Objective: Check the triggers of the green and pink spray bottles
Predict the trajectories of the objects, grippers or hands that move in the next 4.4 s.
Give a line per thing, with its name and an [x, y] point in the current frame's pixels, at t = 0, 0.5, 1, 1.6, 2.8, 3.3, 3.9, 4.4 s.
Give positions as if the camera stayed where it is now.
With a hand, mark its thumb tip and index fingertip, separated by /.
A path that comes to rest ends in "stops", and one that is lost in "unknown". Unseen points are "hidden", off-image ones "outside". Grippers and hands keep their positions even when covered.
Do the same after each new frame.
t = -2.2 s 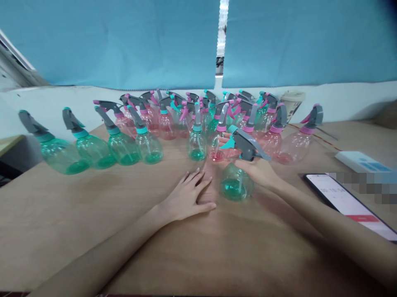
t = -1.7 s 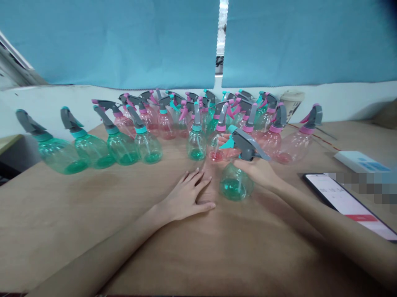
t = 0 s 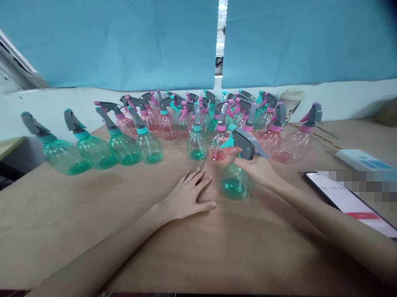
green spray bottle: [238, 170] [238, 171] [233, 169] [171, 151] [171, 139] stops
green spray bottle: [197, 139] [197, 139] [197, 139] [197, 139] [197, 139] [195, 141] [224, 189] [251, 182]
left hand: [216, 207]/[211, 178] [215, 207]/[211, 178] [202, 208]/[200, 181] [146, 208]/[151, 189] [186, 180]/[188, 173] [186, 186]/[189, 181] [231, 215]/[219, 179] [251, 216]/[238, 173]

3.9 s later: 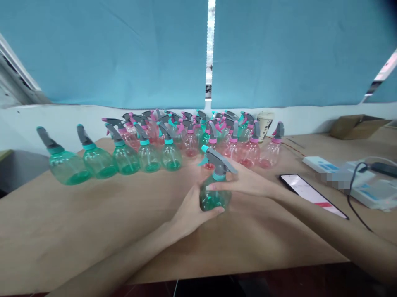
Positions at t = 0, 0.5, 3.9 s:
green spray bottle: [216, 185] [237, 178] [227, 167]
left hand: [222, 209]/[212, 181] [238, 209]/[227, 176] [212, 203]/[208, 186]
right hand: [211, 188]/[205, 163] [230, 169]/[223, 154] [222, 163]/[213, 155]

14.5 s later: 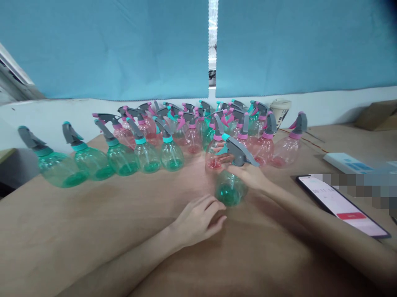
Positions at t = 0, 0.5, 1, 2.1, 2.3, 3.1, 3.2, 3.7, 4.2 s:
green spray bottle: hidden [204, 169] [193, 159] [194, 149] stops
pink spray bottle: [216, 148] [216, 148] [216, 148] [216, 148] [216, 148] [216, 148] [216, 148] [216, 147] [216, 159]
left hand: [222, 216]/[223, 211] [211, 201]/[216, 186] [195, 187]/[200, 176] [183, 176]/[183, 165] [180, 174]/[179, 162] [181, 178]/[180, 169] [182, 178]/[181, 170] [187, 180]/[188, 174] [198, 186]/[197, 175]

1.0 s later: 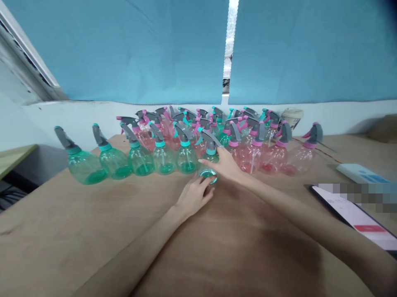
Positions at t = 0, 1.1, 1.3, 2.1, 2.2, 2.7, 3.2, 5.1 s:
green spray bottle: [210, 162] [209, 152] stops
pink spray bottle: [233, 152] [233, 152] [233, 152] [233, 152] [233, 152] [232, 151] [233, 163] [257, 184]
left hand: [211, 189]/[216, 179] [198, 177]/[199, 167] [195, 176]/[194, 164] [196, 180]/[195, 171] [197, 180]/[196, 171] [203, 182]/[204, 176] [215, 188]/[213, 178] [233, 223]/[232, 191]
right hand: [200, 160]/[209, 155] [203, 158]/[211, 140] [204, 158]/[211, 141] [204, 158]/[212, 142] [209, 158]/[215, 144] [226, 150]/[238, 142] [228, 166]/[235, 157] [244, 172]/[240, 158]

